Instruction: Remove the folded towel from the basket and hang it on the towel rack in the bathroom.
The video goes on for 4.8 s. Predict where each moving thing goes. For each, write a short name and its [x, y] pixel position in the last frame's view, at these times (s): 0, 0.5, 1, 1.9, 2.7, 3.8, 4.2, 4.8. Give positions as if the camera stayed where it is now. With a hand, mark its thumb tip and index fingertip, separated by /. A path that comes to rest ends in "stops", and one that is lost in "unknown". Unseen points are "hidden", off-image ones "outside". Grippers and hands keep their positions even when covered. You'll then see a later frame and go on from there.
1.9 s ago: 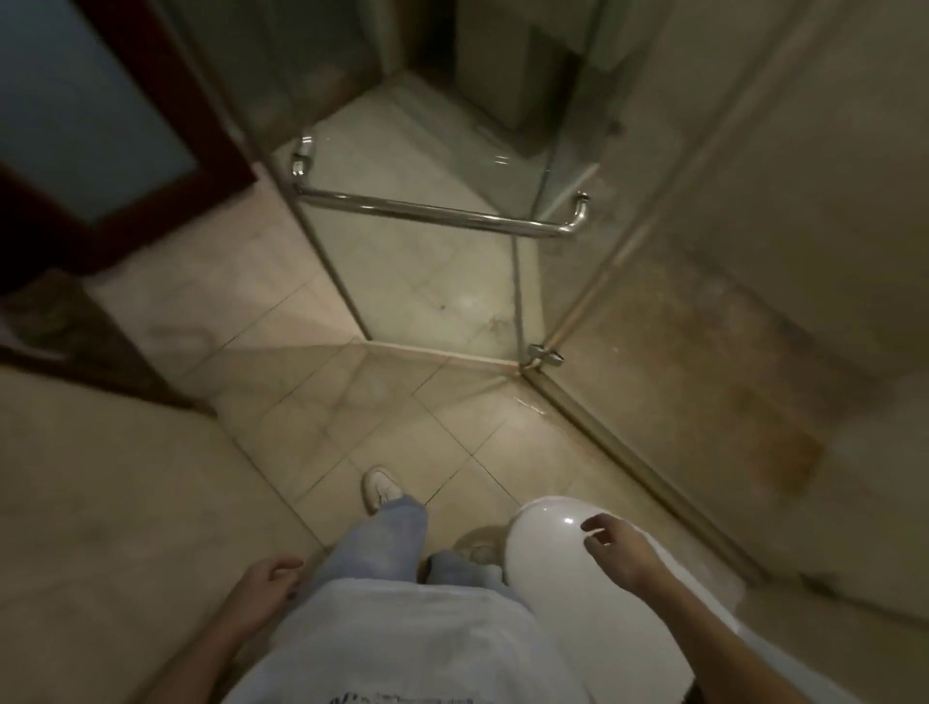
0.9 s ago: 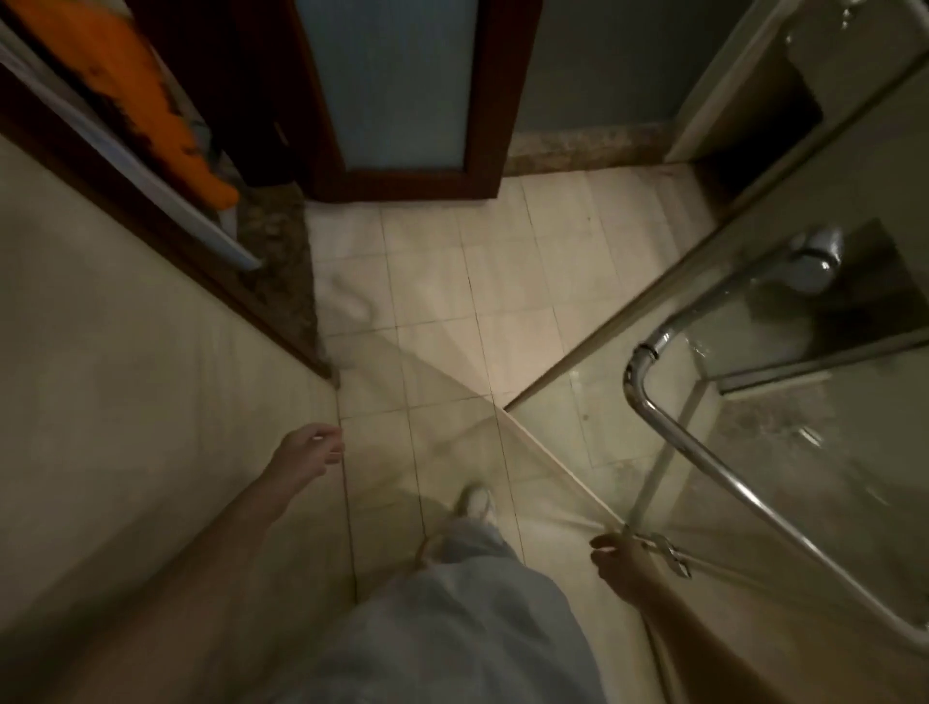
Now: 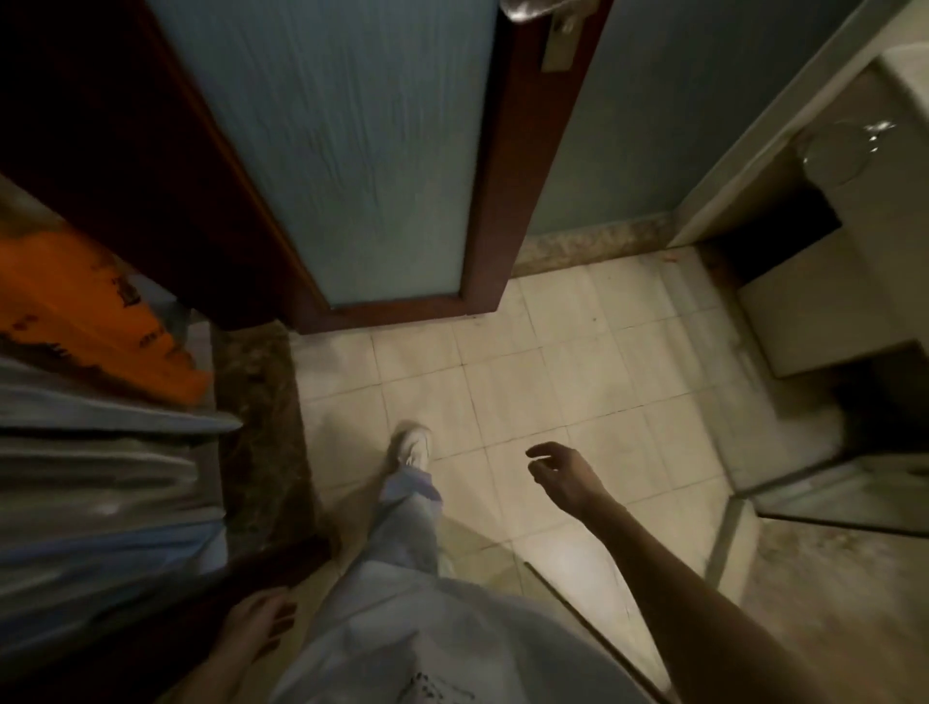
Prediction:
left hand: [285, 599]/[291, 601] [436, 292]/[442, 293] [611, 226]/[613, 233] outside outside outside outside outside
right hand: [535, 467]/[527, 458] [621, 485]/[617, 482] [741, 403]/[739, 401] outside outside outside outside outside

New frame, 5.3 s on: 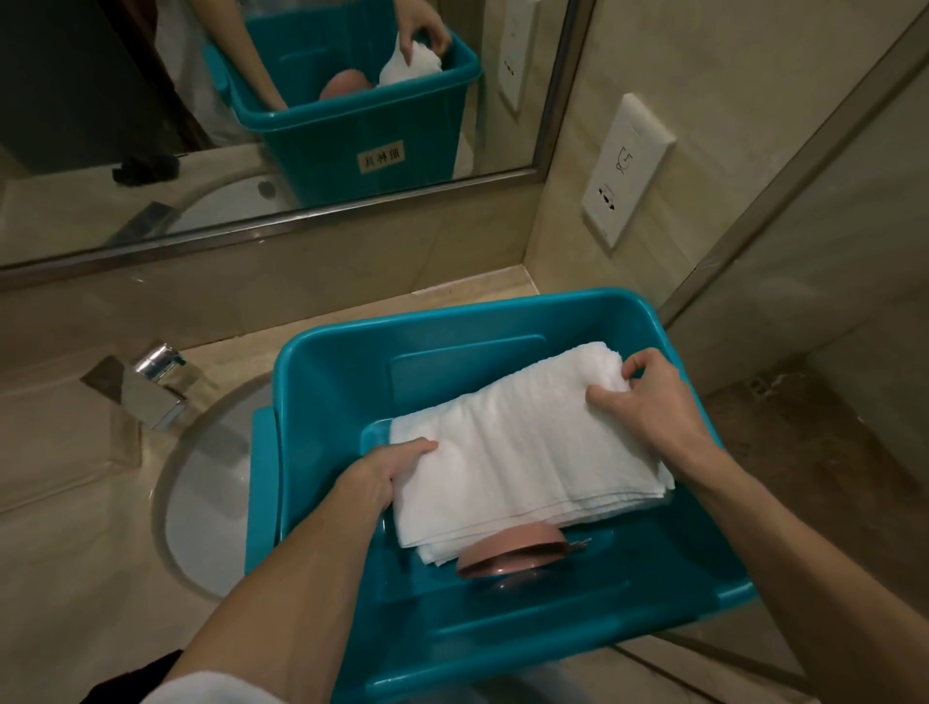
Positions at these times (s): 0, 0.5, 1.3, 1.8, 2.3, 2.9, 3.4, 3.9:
folded white towel: [525, 450] [505, 407] [505, 378] outside hidden hidden hidden hidden
left hand: [443, 447]/[429, 465] [390, 402]/[378, 412] [331, 338]/[320, 294] [329, 544]/[376, 397] unknown
right hand: [588, 388]/[619, 376] [607, 343]/[635, 331] [703, 375]/[749, 366] unknown

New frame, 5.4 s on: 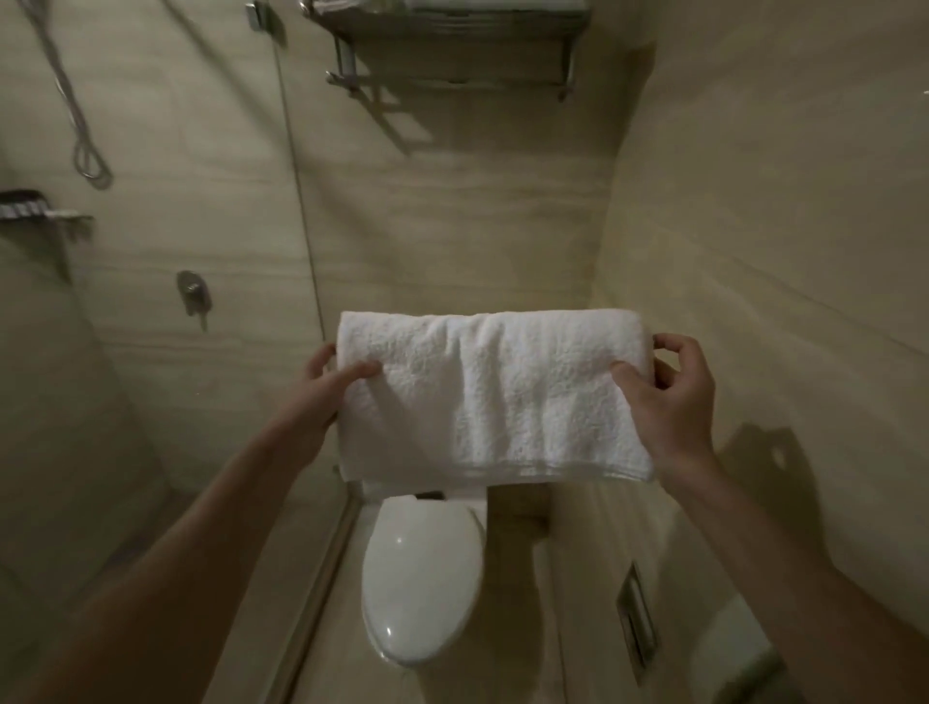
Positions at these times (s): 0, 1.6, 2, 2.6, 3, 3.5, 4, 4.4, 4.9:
folded white towel: [495, 396] outside outside outside outside outside outside hidden hidden
left hand: [379, 367]/[361, 340] outside unknown
right hand: [615, 364]/[645, 346] outside outside outside outside outside [514, 67]/[526, 47] [502, 244]/[503, 229] [499, 459]/[499, 460]

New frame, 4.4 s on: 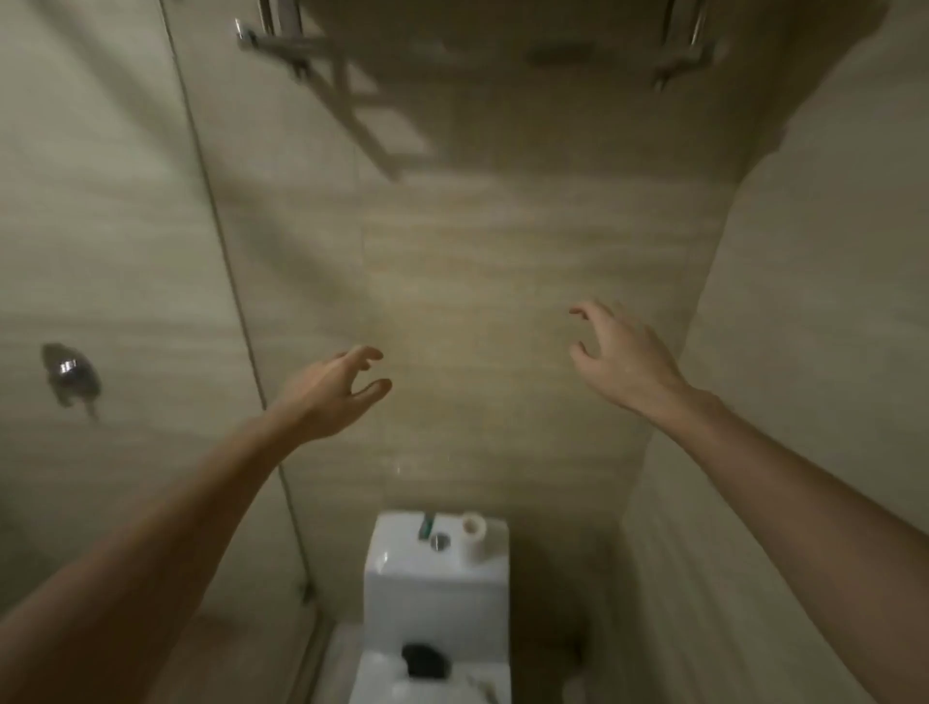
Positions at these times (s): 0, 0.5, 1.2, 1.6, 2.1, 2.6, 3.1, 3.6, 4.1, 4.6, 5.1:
left hand: [390, 379]/[379, 356] outside outside unknown
right hand: [575, 345]/[572, 312] outside outside outside unknown

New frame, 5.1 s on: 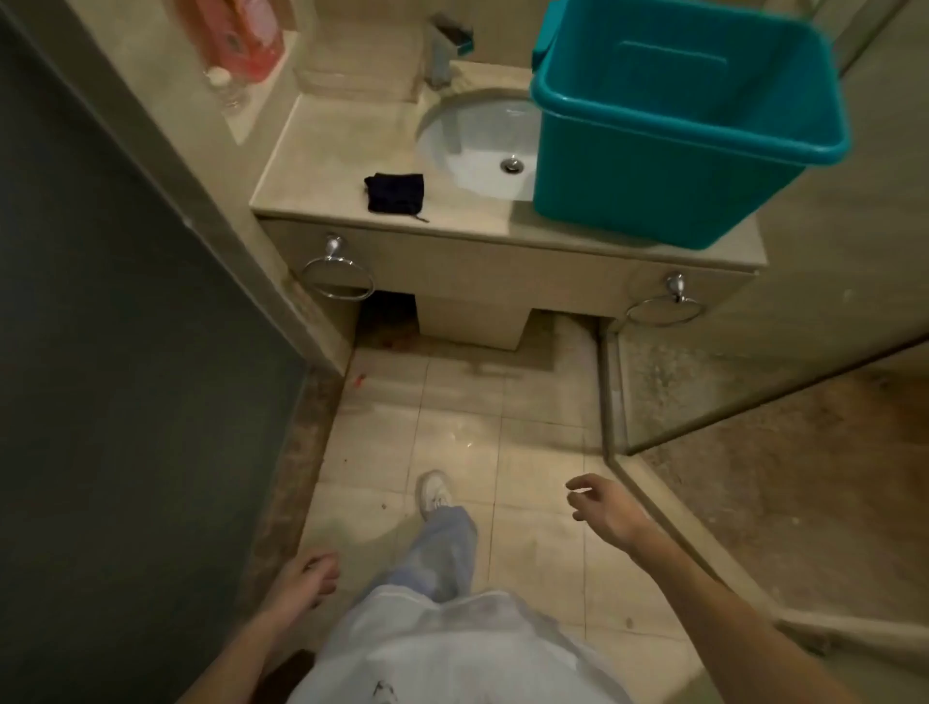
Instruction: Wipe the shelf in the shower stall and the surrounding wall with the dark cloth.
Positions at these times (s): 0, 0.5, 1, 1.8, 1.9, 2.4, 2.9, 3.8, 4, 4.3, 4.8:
dark navy cloth: [395, 193] [395, 193] [395, 193] [391, 191] [391, 190] [404, 164] [463, 181] [783, 567] [914, 606] outside outside
left hand: [330, 564]/[337, 565] [365, 376]/[370, 380] [356, 197]/[361, 202] [376, 176]/[380, 173] [378, 177]/[381, 171] [388, 165]/[384, 160] [445, 186]/[448, 173] [805, 544]/[846, 546] outside outside outside
right hand: [572, 501]/[567, 494] [563, 394]/[564, 396] [472, 203]/[467, 202] [405, 192]/[417, 191] [403, 190]/[415, 189] [414, 173]/[422, 165] [478, 178]/[463, 193] [799, 569]/[832, 579] outside outside outside

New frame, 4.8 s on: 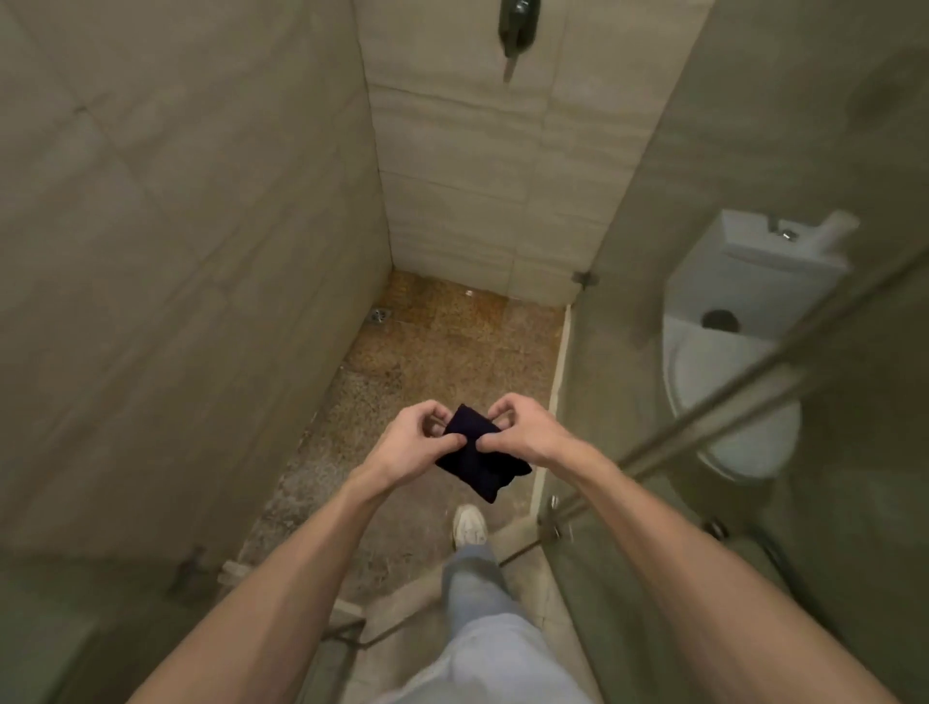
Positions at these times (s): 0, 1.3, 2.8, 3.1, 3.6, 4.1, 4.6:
dark navy cloth: [480, 453] [355, 11] outside outside outside outside outside
left hand: [464, 442]/[454, 433] [348, 10]/outside outside outside outside outside outside
right hand: [475, 445]/[487, 420] outside/[355, 18] outside outside outside outside outside

